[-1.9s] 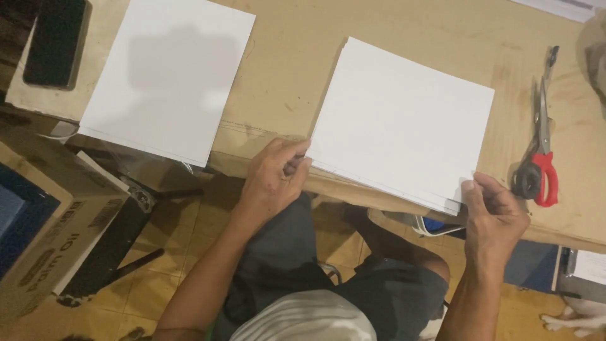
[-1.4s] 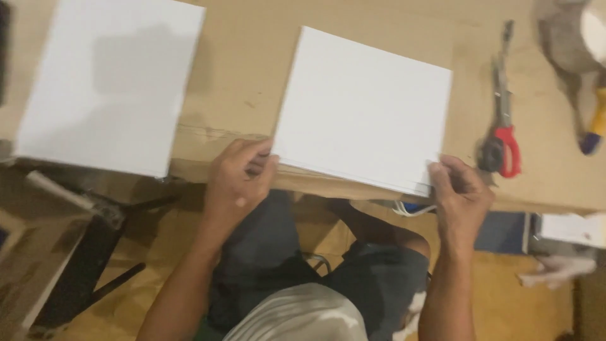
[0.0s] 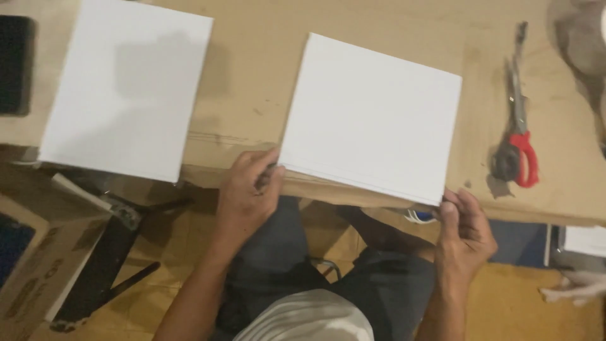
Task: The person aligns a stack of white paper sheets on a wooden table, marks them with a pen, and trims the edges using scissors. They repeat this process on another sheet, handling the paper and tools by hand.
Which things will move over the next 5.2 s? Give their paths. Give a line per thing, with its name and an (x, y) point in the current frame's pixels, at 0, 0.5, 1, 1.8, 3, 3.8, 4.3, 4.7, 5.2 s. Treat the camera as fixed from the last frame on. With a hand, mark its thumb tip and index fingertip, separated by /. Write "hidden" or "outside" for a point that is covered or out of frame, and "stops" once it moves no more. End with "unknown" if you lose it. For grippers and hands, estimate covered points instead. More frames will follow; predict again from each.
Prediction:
left hand: (281, 171)/(280, 148) (284, 183)/(283, 157) (288, 180)/(284, 157) (290, 190)/(286, 166) (286, 170)/(287, 156) (286, 180)/(285, 165) (287, 182)/(283, 165) (284, 185)/(281, 166) (376, 148)/(383, 125)
right hand: (450, 203)/(459, 191) (446, 208)/(460, 199) (444, 212)/(460, 197) (452, 204)/(465, 194) (450, 200)/(469, 185) (454, 204)/(470, 196) (453, 206)/(465, 197) (457, 208)/(467, 197) outside

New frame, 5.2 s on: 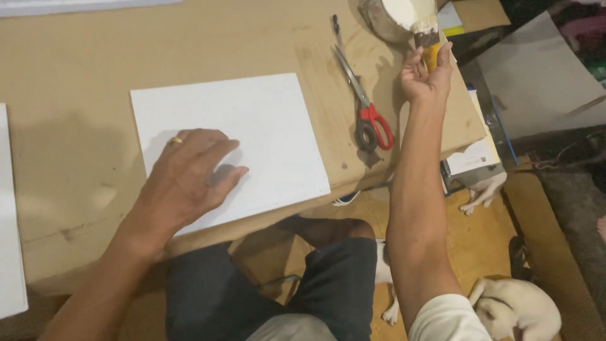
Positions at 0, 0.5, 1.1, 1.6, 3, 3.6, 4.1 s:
paintbrush with yellow and blue handle: (431, 52) (439, 28) outside (476, 44) (389, 195) (172, 278) (149, 286)
left hand: (239, 171)/(235, 147) (254, 182)/(236, 150) (252, 177)/(236, 148) (248, 186)/(234, 155) (239, 172)/(235, 151) (239, 175)/(232, 154) (241, 169)/(234, 157)
right hand: (448, 41)/(431, 50) outside outside (457, 44)/(461, 47) (372, 186)/(379, 183) (170, 269)/(176, 256) (155, 268)/(158, 256)

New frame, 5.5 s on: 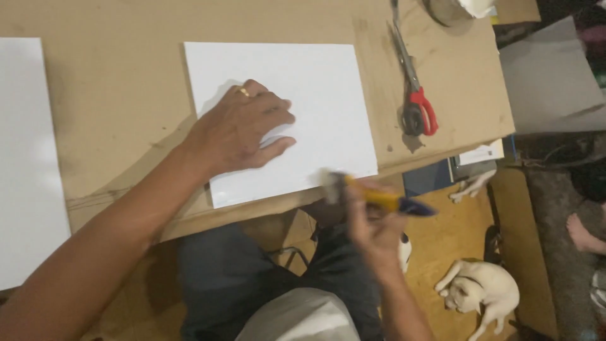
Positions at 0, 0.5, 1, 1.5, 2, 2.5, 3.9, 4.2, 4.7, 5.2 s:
white paper sheet: (284, 119) (284, 119) (284, 119) (284, 119) (284, 119) (284, 119) (330, 62) (420, 15) (407, 32) (235, 25)
white paper sheet: hidden hidden hidden hidden hidden hidden (286, 173) (285, 126) (279, 121) outside
paintbrush with yellow and blue handle: (377, 195) (450, 189) (296, 227) (266, 237) (390, 191) (491, 62) (483, 60) stops
left hand: (289, 143)/(289, 124) (286, 144)/(287, 122) (292, 142)/(286, 126) (293, 142)/(286, 125) (288, 143)/(285, 125) (287, 140)/(287, 118) (192, 67)/(209, 49) (225, 113)/(182, 37) (237, 97)/(191, 35) outside
right hand: (370, 196)/(370, 192) (425, 180)/(430, 175) (272, 222)/(284, 214) (243, 229)/(249, 225) (385, 180)/(383, 180) (498, 64)/(492, 61) (396, 78)/(390, 72) (419, 95)/(407, 91) (420, 105)/(404, 81) (311, 74)/(316, 70)

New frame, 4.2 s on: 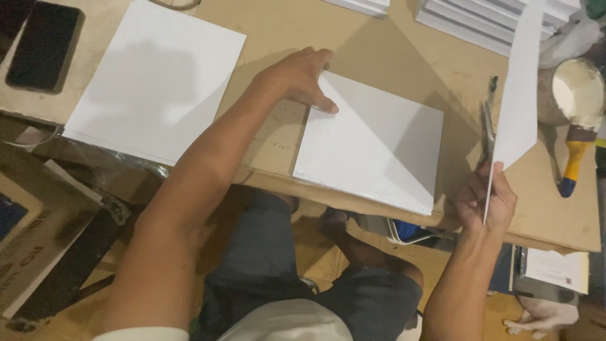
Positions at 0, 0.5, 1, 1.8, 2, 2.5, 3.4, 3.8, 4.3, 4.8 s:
white paper sheet: (516, 95) (500, 102) (371, 58) (276, 102) (250, 113) (182, 144) (210, 114) (182, 118) stops
white paper sheet: (371, 142) (368, 137) (77, 128) (248, 142) (318, 141) (474, 100) hidden hidden (450, 119) (412, 129)
left hand: (335, 114)/(328, 59) (347, 107)/(336, 59) outside (144, 156)/(141, 120) (229, 155)/(236, 122) (234, 190)/(214, 104) unknown
right hand: (497, 165)/(487, 158) (496, 171)/(485, 150) (407, 113)/(411, 113) (439, 162)/(366, 172) (400, 177)/(407, 193) (496, 190)/(491, 158) (270, 146)/(277, 142) (338, 157)/(339, 123) (495, 188)/(500, 200) (454, 180)/(454, 180)

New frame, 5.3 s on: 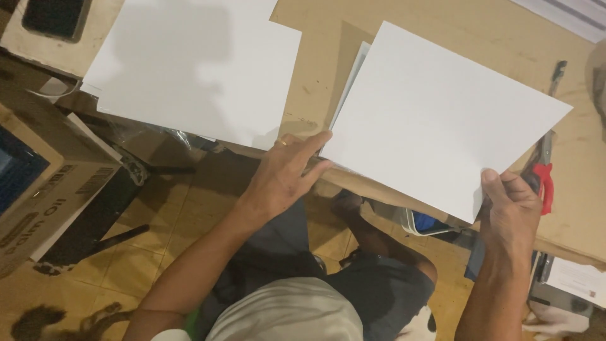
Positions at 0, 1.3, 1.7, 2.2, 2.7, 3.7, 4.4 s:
stack of white paper with printed title page: (355, 76) (355, 76) (355, 76) (416, 128) (425, 115) (417, 110) (421, 113)
white paper sheet: (440, 121) (408, 126) (406, 126) (411, 126) (421, 113) (415, 108) (420, 111)
left hand: (330, 166)/(329, 137) (329, 162)/(330, 158) (330, 163)/(331, 159) (327, 162)/(328, 156) (343, 151)/(342, 148) (390, 173)/(395, 172) (334, 152)/(337, 148)
right hand: (487, 171)/(488, 171) (464, 168)/(475, 165) (461, 168)/(473, 164) (457, 215)/(460, 209) (467, 200)/(463, 198) (501, 195)/(521, 180) (470, 209)/(463, 197)

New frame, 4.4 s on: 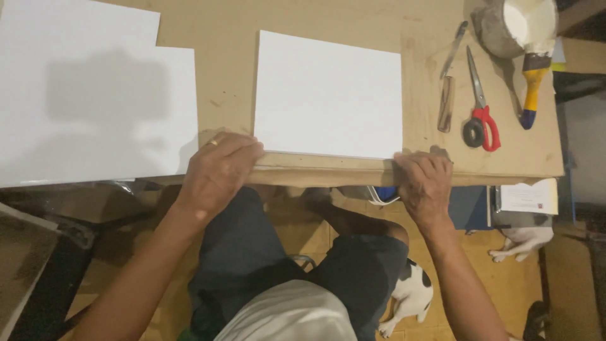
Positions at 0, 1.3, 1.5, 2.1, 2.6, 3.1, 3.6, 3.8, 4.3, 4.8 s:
stack of white paper with printed title page: (329, 97) (327, 103) (327, 103) (327, 103) (327, 103) (327, 103) (327, 103) (324, 106) (298, 134) (297, 139)
white paper sheet: (329, 95) (327, 102) (327, 102) (327, 102) (327, 102) (327, 102) (327, 102) (324, 106) (298, 134) (297, 139)
flat brown wooden stick: (446, 104) (292, 177) (291, 152) (311, 160) (235, 166) (331, 153) (466, 121) (461, 126) (446, 140) (446, 140)
black ballpoint pen: (454, 49) (454, 49) (454, 49) (454, 49) (454, 49) (454, 49) (454, 49) (464, 44) (478, 65) (346, 122)
left hand: (259, 156)/(262, 152) (259, 155)/(265, 95) (259, 157)/(262, 95) (256, 161)/(264, 96) (239, 178)/(262, 93) (272, 161)/(274, 153) (348, 118)/(342, 78) (405, 97)/(386, 46) (373, 189)/(400, 162) (300, 236)/(315, 192)
right hand: (404, 169)/(395, 160) (289, 184)/(290, 164) (298, 173)/(301, 141) (311, 183)/(320, 150) (250, 191)/(249, 157) (332, 184)/(334, 145) (460, 126)/(468, 118) (446, 71)/(457, 65) (444, 75)/(449, 80) (327, 121)/(320, 128)

